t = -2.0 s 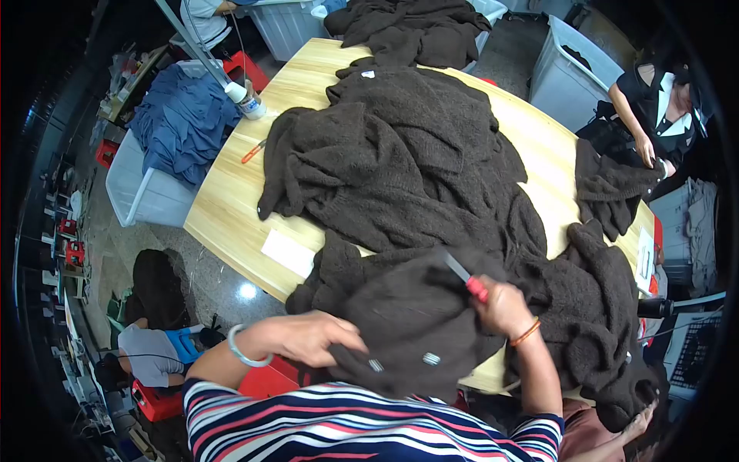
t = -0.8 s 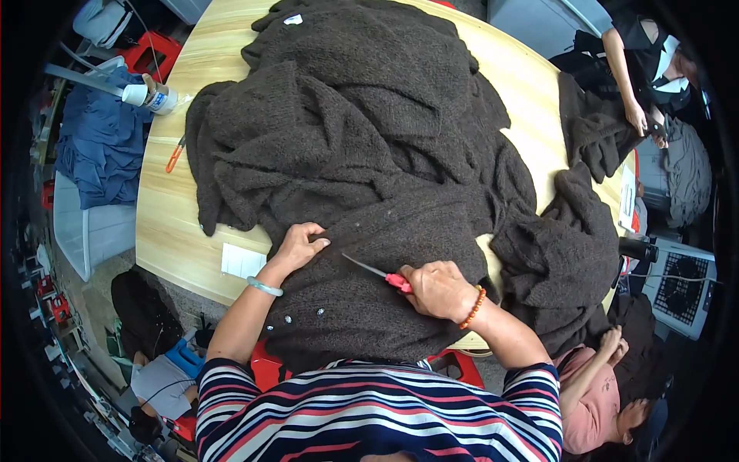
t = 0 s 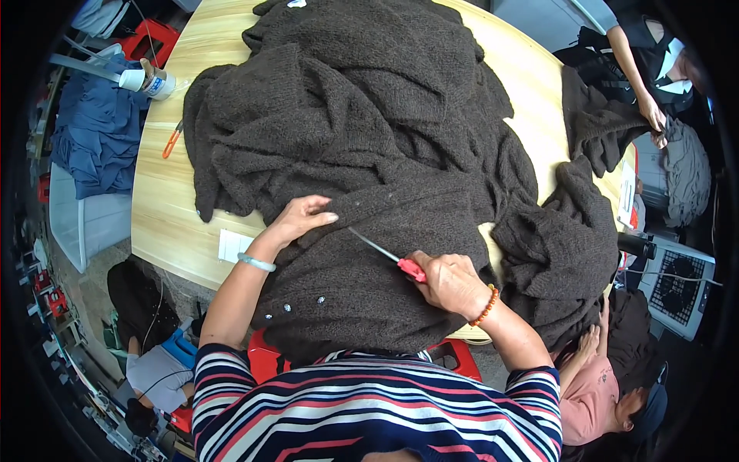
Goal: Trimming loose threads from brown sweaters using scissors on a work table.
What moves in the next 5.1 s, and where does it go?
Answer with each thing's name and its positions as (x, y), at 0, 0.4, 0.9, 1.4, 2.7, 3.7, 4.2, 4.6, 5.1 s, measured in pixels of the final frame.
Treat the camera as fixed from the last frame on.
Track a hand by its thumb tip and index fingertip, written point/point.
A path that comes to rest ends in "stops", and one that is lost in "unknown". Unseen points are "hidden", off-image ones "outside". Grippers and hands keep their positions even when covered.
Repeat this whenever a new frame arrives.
red-handled thread trimming blade: (397, 261) (404, 259) (419, 249) (430, 262) (323, 194) (551, 250) (436, 322) (425, 331) (434, 327)
brown buttoned sweater: (369, 266) (375, 265) (383, 260) (381, 265) (323, 322) hidden hidden hidden hidden
brown buttoned sweater: (294, 121) (294, 121) (294, 121) (294, 121) (317, 174) (383, 239) (380, 238) (391, 237) (394, 227)
left hand: (333, 217)/(333, 205) (354, 216)/(351, 206) (374, 205)/(369, 186) (386, 214)/(386, 213) (388, 268)/(384, 261) (322, 303)/(323, 259) (354, 280)/(359, 268) (354, 292)/(352, 285) (379, 274)/(382, 267)
right hand: (417, 279)/(418, 263) (424, 275)/(429, 264) (431, 270)/(435, 254) (444, 281)/(451, 268) (340, 231)/(330, 204) (538, 265)/(546, 255) (447, 339)/(447, 318) (442, 346)/(445, 331) (447, 343)/(451, 329)

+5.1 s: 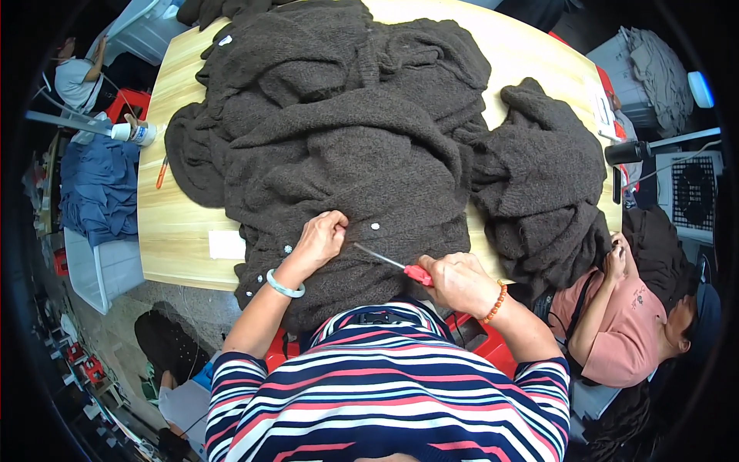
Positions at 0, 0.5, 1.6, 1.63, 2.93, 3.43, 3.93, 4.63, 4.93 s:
red-handled thread trimming blade: (404, 268) (432, 260) (442, 169) (436, 164) (506, 189) (413, 99) (368, 106) (449, 232) (439, 226)
brown buttoned sweater: (352, 191) (356, 184) (374, 198) (373, 199) (432, 240) hidden hidden hidden hidden
brown buttoned sweater: (430, 72) (430, 72) (430, 72) (430, 72) (411, 117) (374, 191) (378, 194) (396, 178) (394, 175)
left hand: (344, 233)/(344, 225) (377, 231)/(377, 217) (370, 244)/(352, 238) (379, 258)/(365, 249) (291, 255)/(306, 234) (293, 204)/(288, 187) (335, 312)/(333, 286) (369, 193)/(358, 191) (368, 199)/(357, 194)
right hand: (424, 283)/(424, 266) (448, 279)/(450, 264) (446, 192)/(446, 173) (436, 187)/(435, 166) (499, 207)/(505, 190) (417, 123)/(419, 105) (390, 119)/(376, 105) (454, 250)/(458, 234) (450, 248)/(451, 234)

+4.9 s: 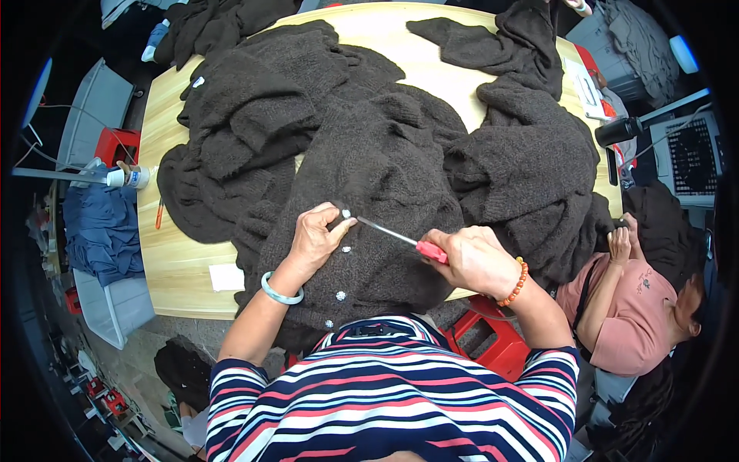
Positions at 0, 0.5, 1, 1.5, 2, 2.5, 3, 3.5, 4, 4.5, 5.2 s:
red-handled thread trimming blade: (417, 244) (423, 282) (416, 285) (417, 290) (399, 304) (404, 311) (396, 323) (391, 327) (413, 284) (405, 290) (419, 268)
brown buttoned sweater: (372, 196) (361, 207) (362, 212) (350, 216) (347, 224) (343, 235) (343, 238) (344, 235) (338, 228) (355, 215) (356, 219)
left hand: (348, 224)/(337, 220) (346, 264)/(344, 254) (336, 256)/(336, 250) (335, 292)/(333, 278) (334, 280)/(329, 282) (323, 289)/(330, 279) (328, 320)/(325, 309) (321, 315)/(318, 309) (339, 257)/(336, 245) (335, 249)/(336, 246) (355, 218)/(353, 214)
right hand: (429, 265)/(430, 250) (444, 292)/(439, 277) (439, 299)/(433, 281) (437, 302)/(431, 286) (424, 310)/(418, 296) (431, 317)/(423, 303) (423, 320)/(414, 310) (420, 323)/(411, 314) (438, 298)/(431, 282) (434, 295)/(429, 281) (444, 281)/(444, 268)

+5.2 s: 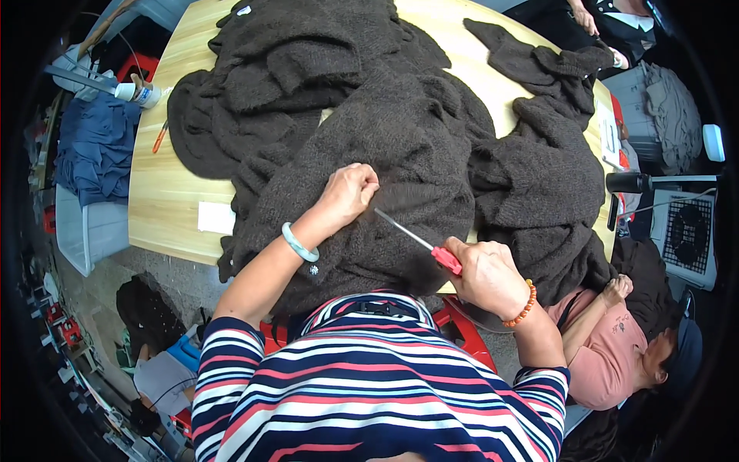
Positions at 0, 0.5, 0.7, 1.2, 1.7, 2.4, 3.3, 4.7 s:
red-handled thread trimming blade: (432, 249) (400, 291) (408, 224) (418, 162) (443, 80) (371, 153) (436, 73) (349, 239)
brown buttoned sweater: (381, 185) (377, 185) (370, 184) (355, 168) (341, 154) (343, 148) (358, 111) (356, 169)
left hand: (373, 185)/(371, 181) (302, 253)/(307, 237) (290, 222)/(295, 209) (284, 192)/(265, 165) (284, 219)/(299, 200) (267, 198)/(286, 177) (196, 186)/(210, 164) (346, 254)/(345, 223)
right hand: (453, 269)/(457, 255) (430, 296)/(424, 284) (417, 247)/(418, 221) (418, 194)/(426, 160) (446, 109)/(443, 91) (385, 177)/(381, 152) (438, 106)/(442, 84) (366, 243)/(381, 230)

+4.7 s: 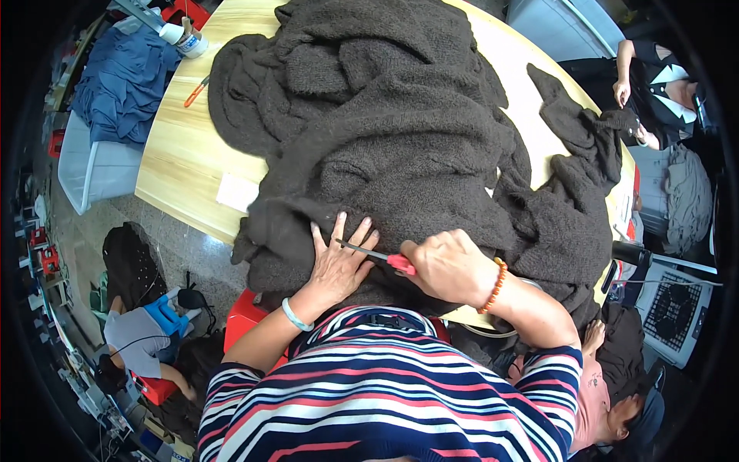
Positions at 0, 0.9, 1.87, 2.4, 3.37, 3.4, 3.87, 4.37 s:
red-handled thread trimming blade: (387, 258) (385, 272) (413, 274) (405, 231) (433, 283) (434, 281) (419, 280) (416, 293)
brown buttoned sweater: (398, 185) (386, 189) (391, 196) (387, 196) (388, 204) stops
left hand: (368, 265)/(376, 235) (320, 228)/(309, 222) (346, 232)/(342, 228) (366, 247)/(362, 244) (360, 224)/(366, 229) (358, 224)/(364, 229) (350, 225)/(358, 226) (320, 243)/(330, 241)
right hand: (403, 265)/(419, 255) (407, 279)/(410, 268) (430, 291)/(434, 279) (412, 257)/(411, 232) (450, 295)/(454, 283) (450, 294)/(454, 283) (442, 294)/(444, 280) (435, 302)/(434, 288)

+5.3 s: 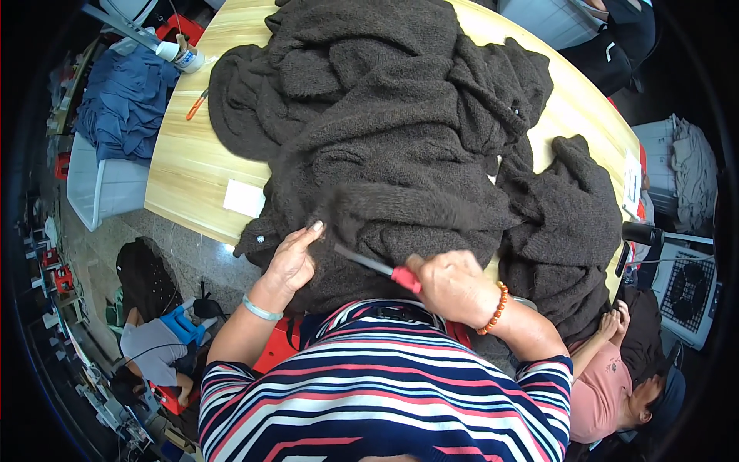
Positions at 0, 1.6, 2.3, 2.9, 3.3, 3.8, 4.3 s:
red-handled thread trimming blade: (391, 273) (475, 186) (482, 258) (468, 219) (504, 237) (498, 257) (484, 285)
brown buttoned sweater: (387, 202) (399, 258) (391, 231) (391, 231) (391, 231) hidden hidden
brown buttoned sweater: (500, 95) (500, 95) (500, 95) (506, 96) (501, 129) (489, 165) (482, 177)
left hand: (316, 225)/(325, 223) (275, 336)/(277, 320) (318, 222)/(322, 192) (474, 157)/(475, 143) (385, 249)/(391, 232) (430, 254)/(441, 232) (396, 276)/(401, 267)
right hand: (416, 283)/(419, 274) (475, 215)/(483, 194) (475, 266)/(484, 249) (464, 238)/(477, 217) (496, 253)/(508, 232) (500, 277)/(508, 250) (492, 304)/(495, 277)

